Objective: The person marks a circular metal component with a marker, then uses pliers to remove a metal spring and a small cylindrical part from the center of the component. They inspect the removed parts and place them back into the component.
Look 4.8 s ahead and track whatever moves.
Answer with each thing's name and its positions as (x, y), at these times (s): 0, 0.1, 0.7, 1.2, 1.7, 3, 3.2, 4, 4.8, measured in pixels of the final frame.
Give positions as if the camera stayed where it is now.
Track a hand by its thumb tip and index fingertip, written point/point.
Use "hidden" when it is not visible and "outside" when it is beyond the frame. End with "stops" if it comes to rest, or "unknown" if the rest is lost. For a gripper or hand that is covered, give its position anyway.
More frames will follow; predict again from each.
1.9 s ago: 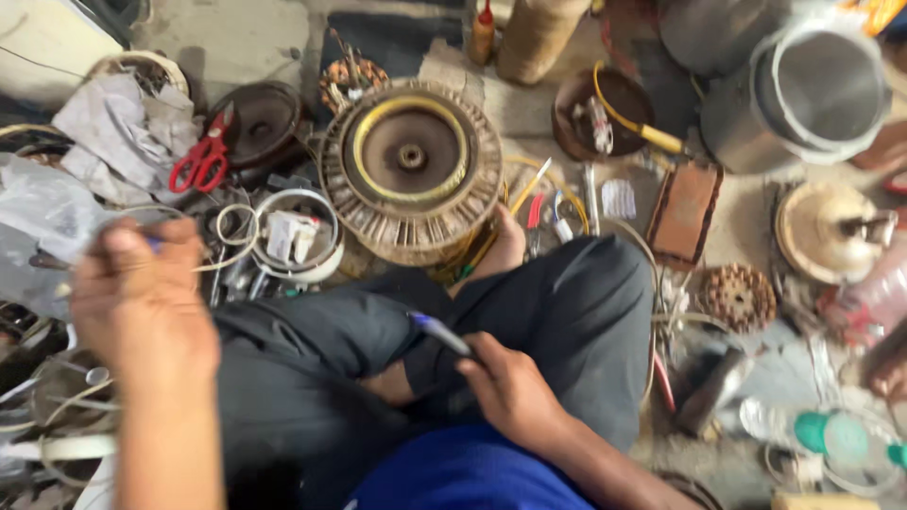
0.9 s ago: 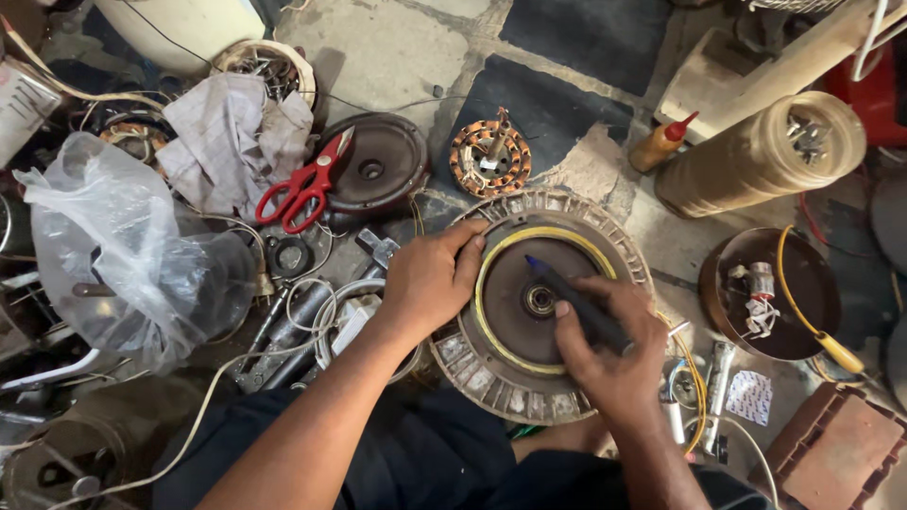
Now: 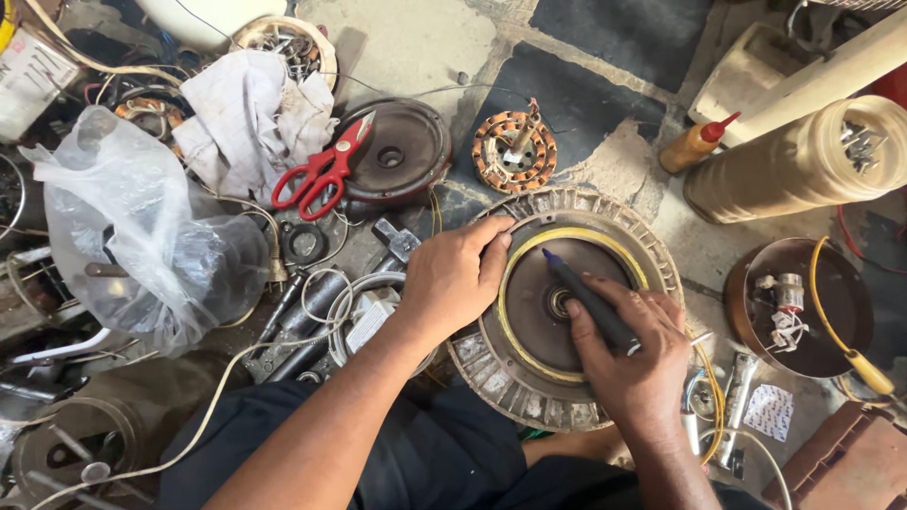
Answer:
left hand: (506, 238)/(511, 224) (506, 239)/(511, 224) (504, 241)/(508, 227) (504, 240)/(508, 227) (503, 242)/(508, 227) (505, 244)/(510, 229) (505, 244)/(508, 228) (500, 258)/(491, 239) (509, 235)/(513, 221)

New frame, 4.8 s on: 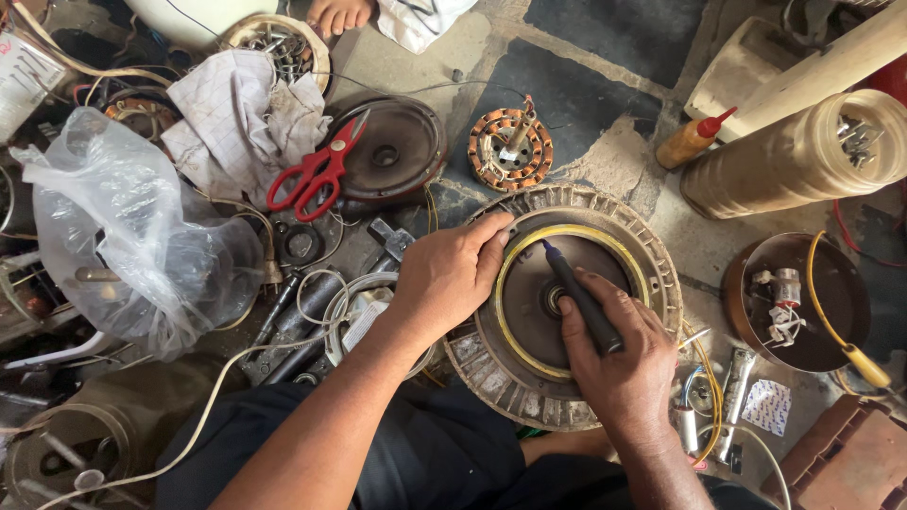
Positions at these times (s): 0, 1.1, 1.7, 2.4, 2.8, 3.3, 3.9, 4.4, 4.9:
dark marker with blue tip: (582, 296) (583, 298) (583, 300) (583, 297) (587, 304) (583, 299) (601, 295) (609, 295) (607, 303)
right hand: (564, 303)/(582, 274) (566, 307)/(581, 279) (567, 307)/(581, 278) (568, 304)/(583, 275) (576, 309)/(589, 283) (568, 309)/(582, 281) (588, 302)/(603, 275) (596, 300)/(612, 277) (594, 302)/(608, 282)

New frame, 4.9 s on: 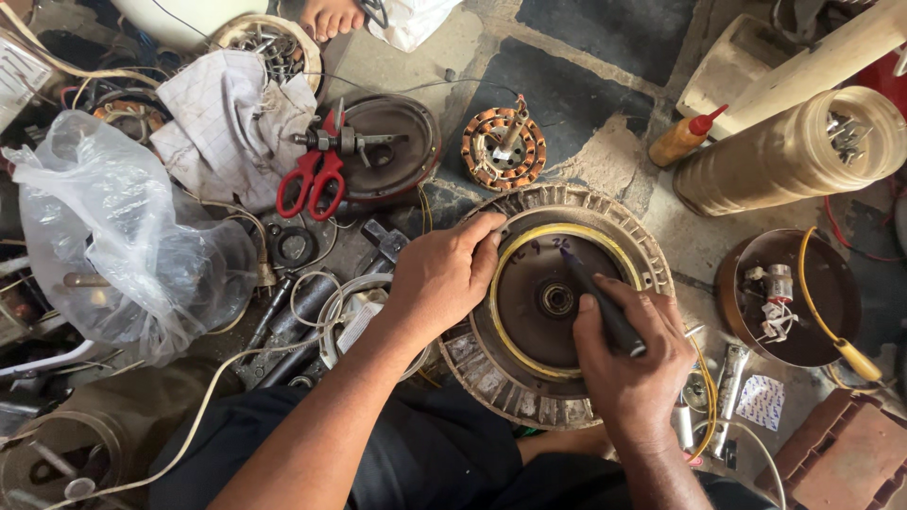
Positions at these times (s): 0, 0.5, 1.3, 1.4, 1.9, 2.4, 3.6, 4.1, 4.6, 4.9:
dark marker with blue tip: (602, 302) (586, 310) (596, 307) (595, 306) (630, 315) (594, 317) (686, 246) (699, 281) (528, 419) (491, 424)
blue marker cap: hidden hidden hidden hidden hidden (482, 218) (669, 185) (687, 239) (514, 386) (466, 393)
metal bearing puller with rod handles: (342, 140) (342, 140) (342, 140) (342, 140) (342, 140) (342, 140) (342, 140) (342, 140) (342, 140) (344, 114)
left hand: (497, 237)/(501, 223) (498, 238)/(502, 224) (497, 238)/(500, 225) (496, 239)/(500, 225) (481, 220)/(478, 206) (483, 214)/(491, 204) (318, 134)/(315, 105) (108, 133)/(89, 121) (230, 86)/(214, 70) (377, 123)/(377, 113)
right hand: (589, 301)/(603, 281) (575, 309)/(587, 289) (586, 305)/(598, 288) (583, 303)/(596, 286) (618, 321)/(647, 307) (596, 333)/(619, 318) (694, 296)/(699, 261) (715, 303)/(704, 307) (525, 426)/(543, 407) (509, 447)/(525, 424)

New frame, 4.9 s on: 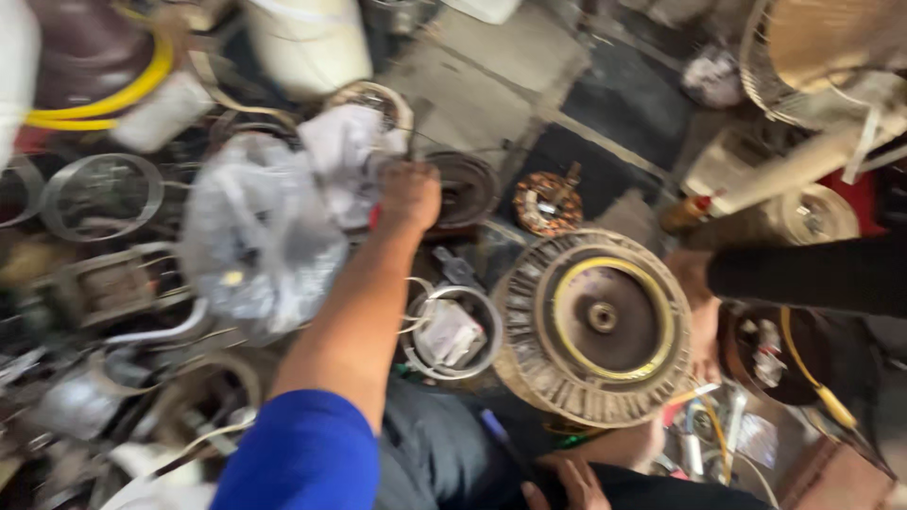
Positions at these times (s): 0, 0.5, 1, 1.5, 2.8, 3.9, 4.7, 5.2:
dark marker with blue tip: (517, 456) (520, 466) (555, 480) hidden hidden hidden hidden hidden
blue marker cap: (495, 425) (491, 431) (524, 445) hidden hidden hidden hidden hidden
metal bearing puller with rod handles: (422, 174) (436, 137) (597, 316) (621, 315) (585, 334) (603, 339) (600, 342) (588, 336)
left hand: (431, 183)/(429, 175) (447, 159)/(433, 124) (605, 351)/(615, 304) (603, 358)/(603, 295) (558, 292)/(580, 306) (623, 353)/(594, 320) (610, 333)/(613, 315) (573, 302)/(600, 315)
right hand: (529, 484)/(544, 462) (524, 495)/(535, 465) (739, 419)/(753, 388) (614, 324)/(627, 296) (593, 373)/(620, 338) (605, 373)/(629, 349) (605, 364)/(620, 343) (631, 363)/(606, 332)

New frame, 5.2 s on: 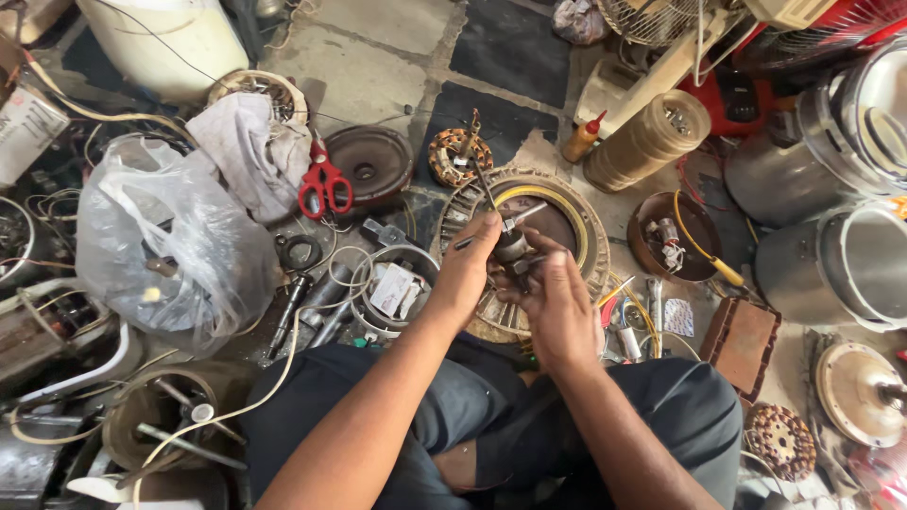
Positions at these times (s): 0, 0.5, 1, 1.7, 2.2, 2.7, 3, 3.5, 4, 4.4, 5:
metal bearing puller with rod handles: (512, 246) (510, 250) (503, 252) (567, 291) (566, 257) (569, 243) (568, 250) (565, 264) (547, 252) (551, 250) (479, 218)
left hand: (491, 216)/(518, 225) (485, 215)/(514, 216) (489, 215)/(516, 212) (561, 338)/(563, 261) (549, 275)/(548, 214) (543, 260)/(538, 240) (541, 259)/(539, 241) (559, 268)/(546, 243) (556, 272)/(547, 225) (539, 267)/(543, 214) (436, 207)/(489, 199)
right hand: (550, 256)/(526, 237) (565, 256)/(536, 259) (588, 261)/(563, 256) (616, 260)/(594, 252) (638, 236)/(634, 235) (644, 230)/(640, 233) (639, 231)/(623, 228) (588, 261)/(569, 247) (594, 252)/(565, 239) (575, 251)/(548, 240) (591, 332)/(586, 322)

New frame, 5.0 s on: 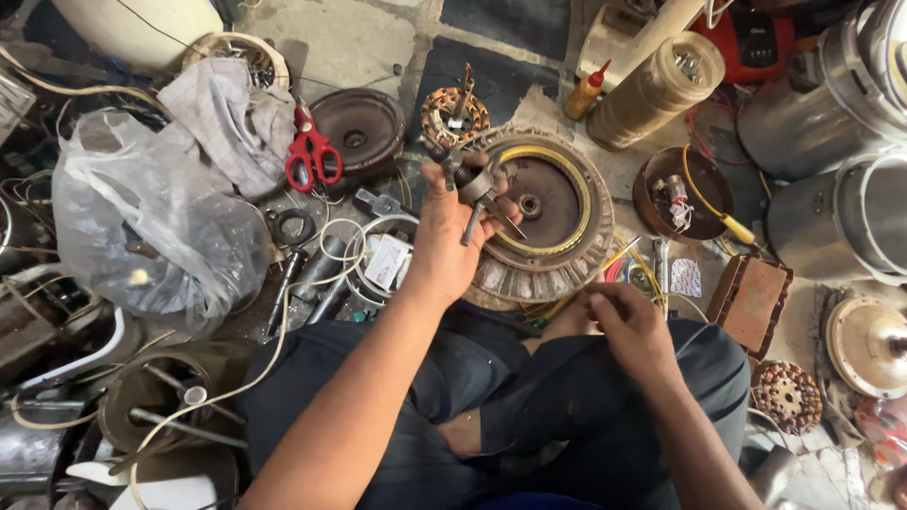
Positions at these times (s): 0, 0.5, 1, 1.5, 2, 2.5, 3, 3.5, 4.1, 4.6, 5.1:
metal bearing puller with rod handles: (473, 184) (504, 195) (501, 186) (528, 229) (530, 239) (551, 270) (561, 285) (550, 300) (532, 284) (510, 289) (528, 322)
red-handled pliers: hidden hidden hidden (697, 453) (676, 430) (674, 448) (671, 476) (746, 413) (761, 360) (545, 427) (588, 456)
left hand: (427, 173)/(484, 162) (527, 215)/(521, 189) (515, 200)/(522, 192) (556, 250)/(538, 225) (548, 256)/(536, 237) (586, 287)/(553, 253) (601, 308)/(568, 268) (585, 324)/(554, 281) (566, 309)/(533, 270) (531, 304)/(503, 263) (540, 344)/(566, 324)
right hand: (596, 298)/(591, 288) (533, 352)/(533, 337) (711, 375)/(721, 363) (655, 437)/(676, 404) (667, 436)/(672, 421) (738, 424)/(709, 410) (691, 447)/(656, 395) (656, 371)/(685, 350) (646, 347)/(671, 313) (524, 432)/(539, 381) (556, 304)/(535, 294)

